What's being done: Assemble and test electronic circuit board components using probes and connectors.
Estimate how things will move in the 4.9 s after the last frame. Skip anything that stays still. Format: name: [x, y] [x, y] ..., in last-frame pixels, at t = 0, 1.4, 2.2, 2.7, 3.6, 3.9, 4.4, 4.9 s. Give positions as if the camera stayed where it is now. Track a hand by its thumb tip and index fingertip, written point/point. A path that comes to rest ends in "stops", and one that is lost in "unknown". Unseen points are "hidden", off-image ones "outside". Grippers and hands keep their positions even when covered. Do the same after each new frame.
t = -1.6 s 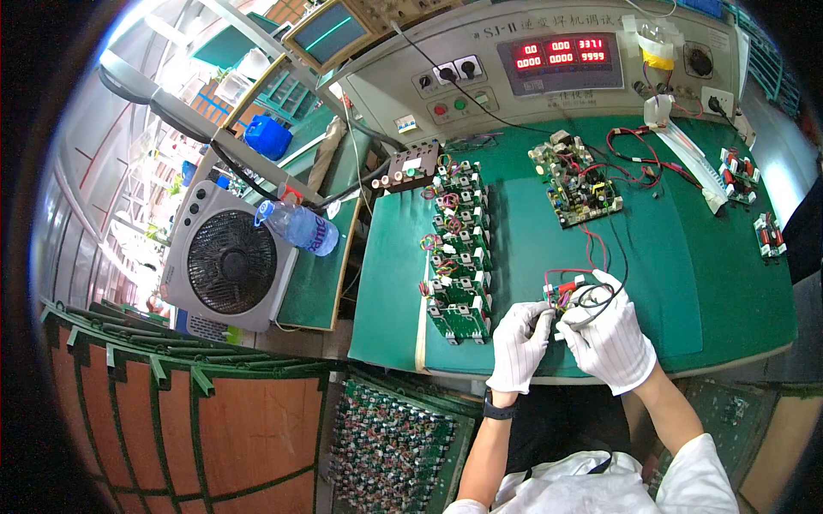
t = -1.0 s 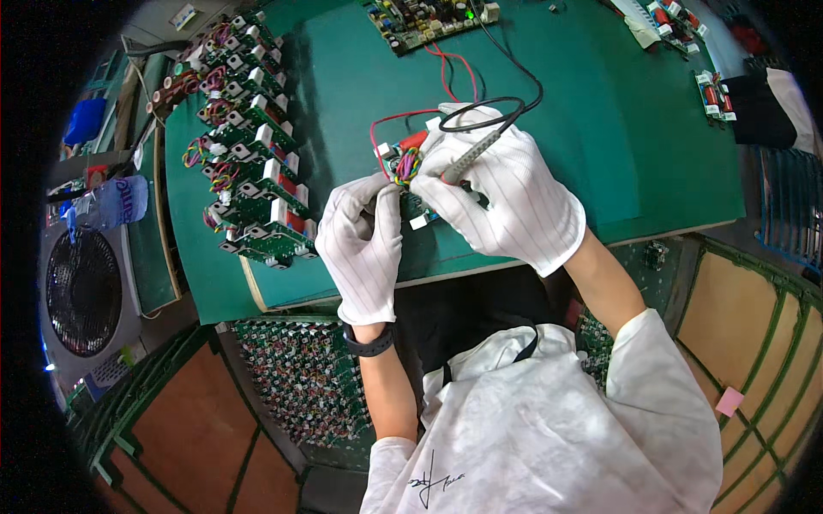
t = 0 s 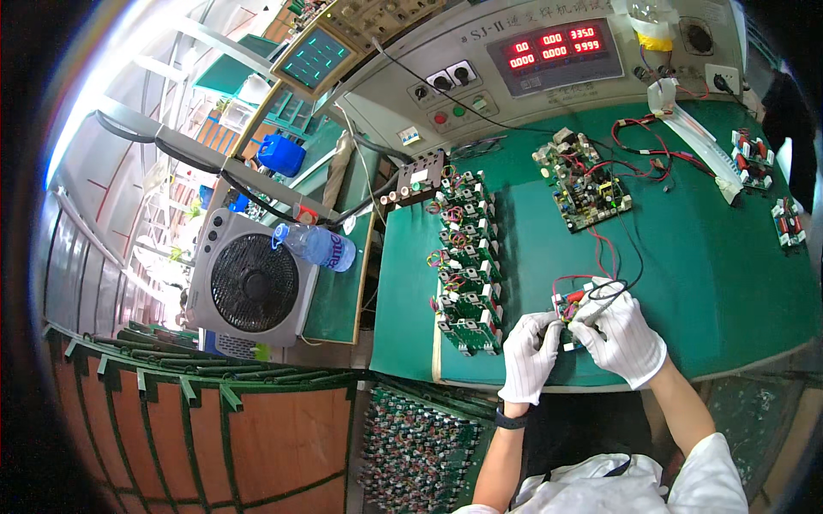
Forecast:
small green circuit board with red capacitors: [570, 312] [582, 321] [582, 321] [581, 323] [578, 327] [569, 325] [446, 371] [410, 240]
grey test probe with black cable: [592, 308] [736, 247] [730, 270] [724, 288] [724, 288] [724, 288] hidden hidden
red test lead with small plug: [559, 280] [684, 274] [679, 306] stops
white connector with red wires: [604, 254] [604, 254] [604, 254] [590, 286] hidden hidden [634, 310] [634, 310]
left hand: [556, 324]/[554, 317] [664, 298]/[664, 292] [566, 360]/[566, 350] [570, 310]/[575, 297] [545, 356]/[540, 321] [549, 348]/[534, 318] [480, 387]/[401, 316] [422, 230]/[411, 219]
right hand: [573, 328]/[581, 321] [735, 231]/[725, 245] [695, 274]/[701, 254] [593, 311]/[593, 292] [590, 316]/[572, 293] [577, 309]/[564, 295] [424, 357]/[407, 331] [370, 233]/[392, 217]

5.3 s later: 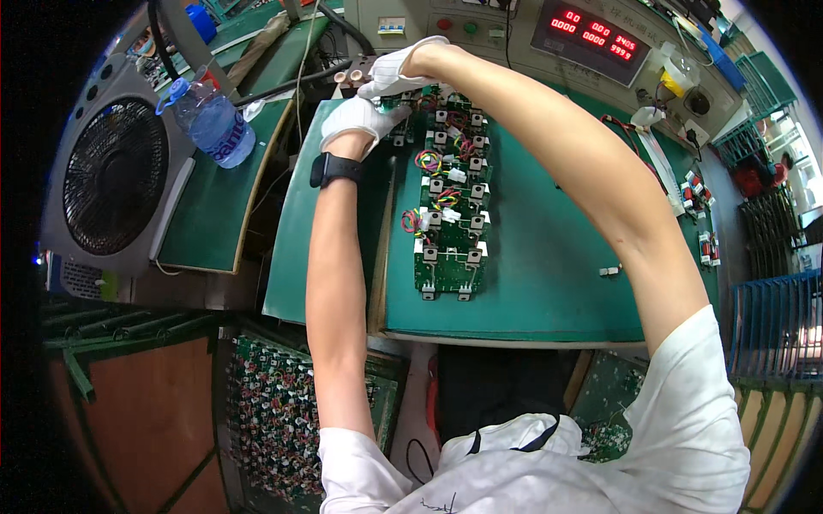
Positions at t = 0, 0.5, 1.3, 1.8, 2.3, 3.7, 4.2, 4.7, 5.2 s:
grey test probe with black cable: hidden hidden [692, 266] [724, 342] [691, 340] [738, 231] [670, 221] [655, 231] [655, 231]
red test lead with small plug: [679, 274] [679, 274] [630, 287] [681, 371] hidden [728, 296] [664, 251] [657, 274] [657, 274]
left hand: [398, 115]/[361, 107] [369, 137]/[339, 107] [590, 266]/[588, 245] [659, 263]/[674, 250] [708, 213]/[718, 207] [685, 299]/[674, 258] [651, 250]/[652, 245] [597, 290]/[597, 265] [578, 235]/[613, 181]
right hand: [342, 105]/[369, 94] [562, 113]/[541, 92] [679, 254]/[674, 261] [710, 358]/[704, 341] [674, 355]/[681, 353] [726, 212]/[720, 226] [653, 214]/[662, 234] [671, 242]/[671, 256] [691, 250]/[713, 248]

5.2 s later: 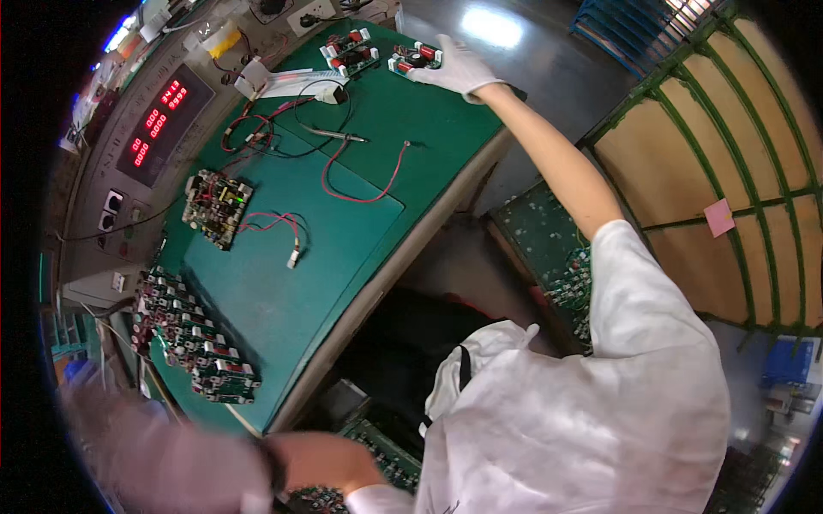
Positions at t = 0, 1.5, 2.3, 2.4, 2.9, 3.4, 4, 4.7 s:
small green circuit board with red capacitors: [415, 60] [308, 195] [277, 284] stops
white connector with red wires: [294, 257] [294, 257] [294, 257] [294, 257] [307, 248] [267, 251] [279, 268] [282, 260]
left hand: [165, 368]/[132, 354] [250, 348]/[244, 297] [266, 316]/[254, 298] [264, 323]/[248, 303] [277, 303]/[257, 278] [273, 287]/[256, 261] [269, 281]/[252, 279] [275, 299]/[272, 270]
right hand: [409, 79]/[443, 41] [333, 227]/[315, 174] [304, 283]/[250, 255] [308, 265]/[267, 235] [316, 237]/[301, 232] [273, 242]/[269, 236] [285, 262]/[278, 255] [286, 258]/[281, 251]

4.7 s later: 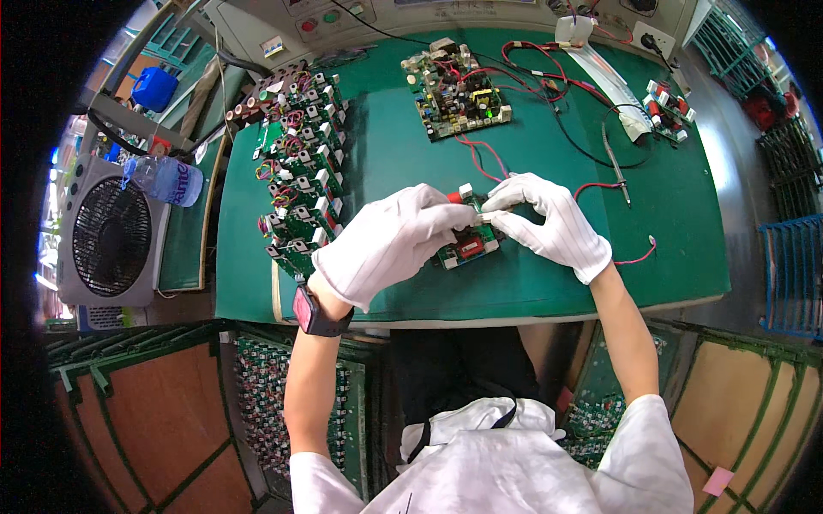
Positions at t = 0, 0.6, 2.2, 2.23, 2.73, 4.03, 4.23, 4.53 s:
small green circuit board with red capacitors: [465, 231] [465, 225] [448, 227] [447, 223] stops
grey test probe with black cable: [616, 166] [616, 166] [616, 166] [616, 166] [616, 166] [548, 163] [536, 169] [525, 182]
red test lead with small plug: [580, 194] [580, 194] [580, 194] [580, 194] [591, 234] [403, 137] [434, 143] [432, 139]
white connector with red wires: [486, 217] [475, 223] [453, 214] [453, 214] [464, 227] stops
left hand: [440, 239]/[468, 216] [456, 223]/[452, 199] [437, 222]/[441, 189] [430, 220]/[435, 186] [477, 332]/[480, 300] [392, 234]/[387, 214] [412, 207]/[409, 196] [418, 211]/[415, 197]
right hand: [494, 222]/[494, 209] [490, 223]/[490, 210] [470, 220]/[468, 211] [466, 222]/[464, 213] [626, 267]/[630, 249] [546, 157]/[536, 154] [531, 161]/[524, 163] [524, 173]/[518, 174]

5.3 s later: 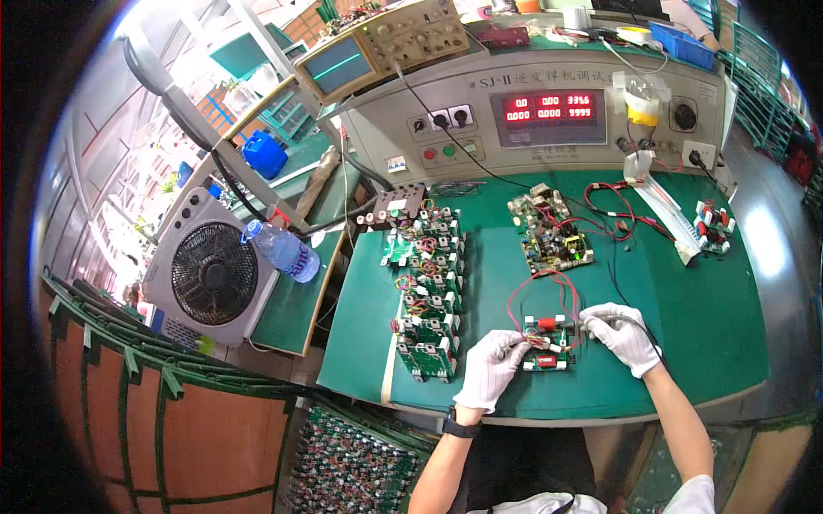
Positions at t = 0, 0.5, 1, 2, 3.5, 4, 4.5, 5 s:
grey test probe with black cable: [599, 320] [597, 317] [595, 319] [594, 327] [560, 303] [550, 300] [552, 303] [552, 291]
red test lead with small plug: [525, 283] [523, 282] [525, 291] [527, 294] [509, 292] [507, 287] stops
right hand: [589, 323]/[583, 318] [590, 320]/[584, 315] [581, 326]/[574, 325] [586, 330]/[579, 331] [544, 309]/[544, 307] [544, 312]/[537, 305] [543, 312]/[537, 306] [555, 302]/[541, 292]

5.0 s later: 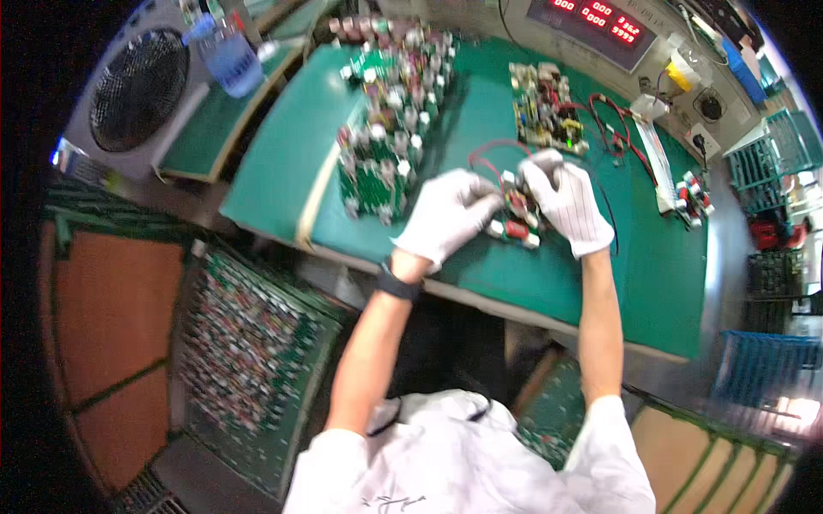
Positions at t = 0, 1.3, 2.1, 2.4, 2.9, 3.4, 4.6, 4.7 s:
grey test probe with black cable: [550, 172] [550, 188] [547, 192] [559, 188] [545, 223] [535, 234] [619, 275] [628, 265]
red test lead with small plug: [486, 148] [496, 159] [493, 161] [507, 143] [515, 171] [509, 179] [590, 243] [576, 235]
left hand: [499, 204]/[493, 197] [499, 216]/[501, 207] [498, 220]/[497, 212] [492, 208]/[491, 201] [486, 211]/[490, 201] [489, 218]/[492, 209] [608, 278]/[599, 273] [604, 295]/[594, 288]
right hand: [539, 188]/[529, 170] [533, 194]/[529, 188] [532, 203]/[521, 187] [554, 181]/[544, 182] [521, 226]/[525, 215] [513, 237]/[514, 230] [625, 243]/[616, 274] [632, 240]/[628, 272]

